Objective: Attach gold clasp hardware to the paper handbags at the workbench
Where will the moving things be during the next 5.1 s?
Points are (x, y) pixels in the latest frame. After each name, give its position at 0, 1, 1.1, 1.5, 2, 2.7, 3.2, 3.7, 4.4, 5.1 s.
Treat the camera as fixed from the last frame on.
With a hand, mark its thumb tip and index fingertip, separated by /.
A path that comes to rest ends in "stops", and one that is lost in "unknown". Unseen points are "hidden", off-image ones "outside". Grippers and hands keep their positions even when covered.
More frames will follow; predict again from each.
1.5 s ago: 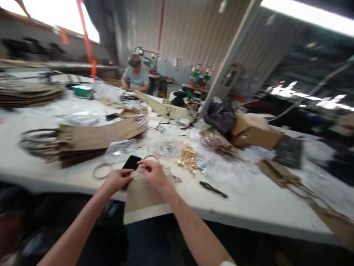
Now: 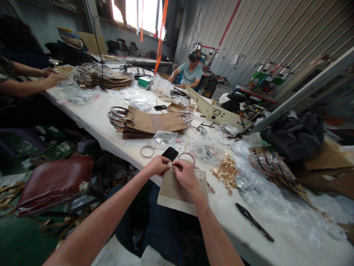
left hand: (170, 167)/(173, 165) (170, 168)/(172, 165) (170, 168)/(172, 165) (170, 168)/(172, 164) (170, 168)/(172, 165) (171, 161)/(170, 157) (194, 172)/(199, 166) (197, 172)/(199, 169) stops
right hand: (175, 166)/(172, 166) (175, 171)/(171, 167) (174, 171)/(172, 168) (175, 170)/(172, 166) (192, 173)/(186, 169) (199, 183)/(193, 184) (206, 183)/(202, 180) (202, 180)/(201, 177) (204, 178)/(200, 177) (202, 176)/(200, 174)

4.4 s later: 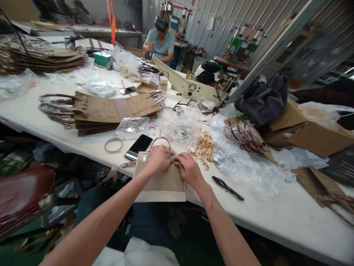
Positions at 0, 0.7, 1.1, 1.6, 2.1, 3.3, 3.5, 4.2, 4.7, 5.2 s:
black hand tool: (227, 188) (227, 188) (227, 188) (227, 188) (218, 170) (210, 172) (211, 171) (184, 156) stops
right hand: (177, 162)/(173, 161) (174, 161)/(173, 158) (174, 160)/(172, 159) (176, 164)/(173, 161) (208, 169)/(212, 169) (209, 159)/(208, 168) (208, 156)/(209, 167) (182, 139)/(182, 156) (184, 138)/(185, 155) (178, 134)/(182, 150)

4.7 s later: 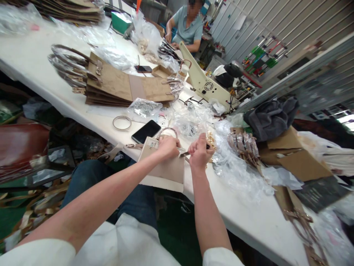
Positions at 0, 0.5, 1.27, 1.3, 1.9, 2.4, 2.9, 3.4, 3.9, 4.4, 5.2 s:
beige handbag panel with handle: (164, 167) (163, 167) (162, 169) (162, 169) (163, 167) (164, 167) (158, 170) (150, 170) (145, 169) stops
black hand tool: (194, 151) (189, 150) (185, 153) (185, 153) (189, 144) (188, 154) (186, 151) (149, 141) (142, 139) (143, 143) (151, 137)
left hand: (178, 153)/(180, 150) (176, 153)/(179, 150) (176, 154)/(179, 150) (175, 154)/(179, 150) (177, 153)/(180, 150) (175, 152)/(180, 150) (142, 134)/(141, 133) (146, 145)/(147, 148) (147, 145)/(138, 150) (145, 147)/(138, 150) (145, 147)/(137, 150)
right hand: (204, 135)/(198, 151) (197, 129)/(195, 145) (195, 133)/(189, 149) (195, 134)/(188, 149) (196, 119)/(192, 134) (195, 139)/(187, 152) (198, 129)/(188, 139) (166, 122)/(157, 140) (159, 122)/(155, 140) (164, 118)/(162, 137) (167, 110)/(167, 128)

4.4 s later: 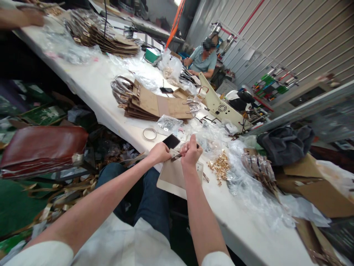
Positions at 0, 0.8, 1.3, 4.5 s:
beige handbag panel with handle: (176, 177) (177, 176) (176, 175) (199, 181)
black hand tool: (186, 152) (185, 148) (184, 150) (247, 221)
left hand: (170, 156)/(165, 158) (170, 156)/(165, 157) (170, 156)/(166, 159) (175, 156)/(172, 155)
right hand: (195, 134)/(190, 149) (194, 127)/(191, 142) (191, 135)/(186, 150) unknown

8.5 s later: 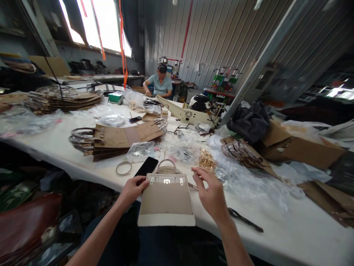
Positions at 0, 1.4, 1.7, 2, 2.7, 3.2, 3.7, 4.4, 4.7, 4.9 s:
beige handbag panel with handle: (166, 199) hidden hidden (167, 199) (162, 203) (153, 205) (153, 205) (160, 200) (162, 200) (160, 197)
beige tape strip: hidden hidden hidden hidden (112, 205) (112, 205) (114, 201) (116, 197) (119, 205) (132, 204)

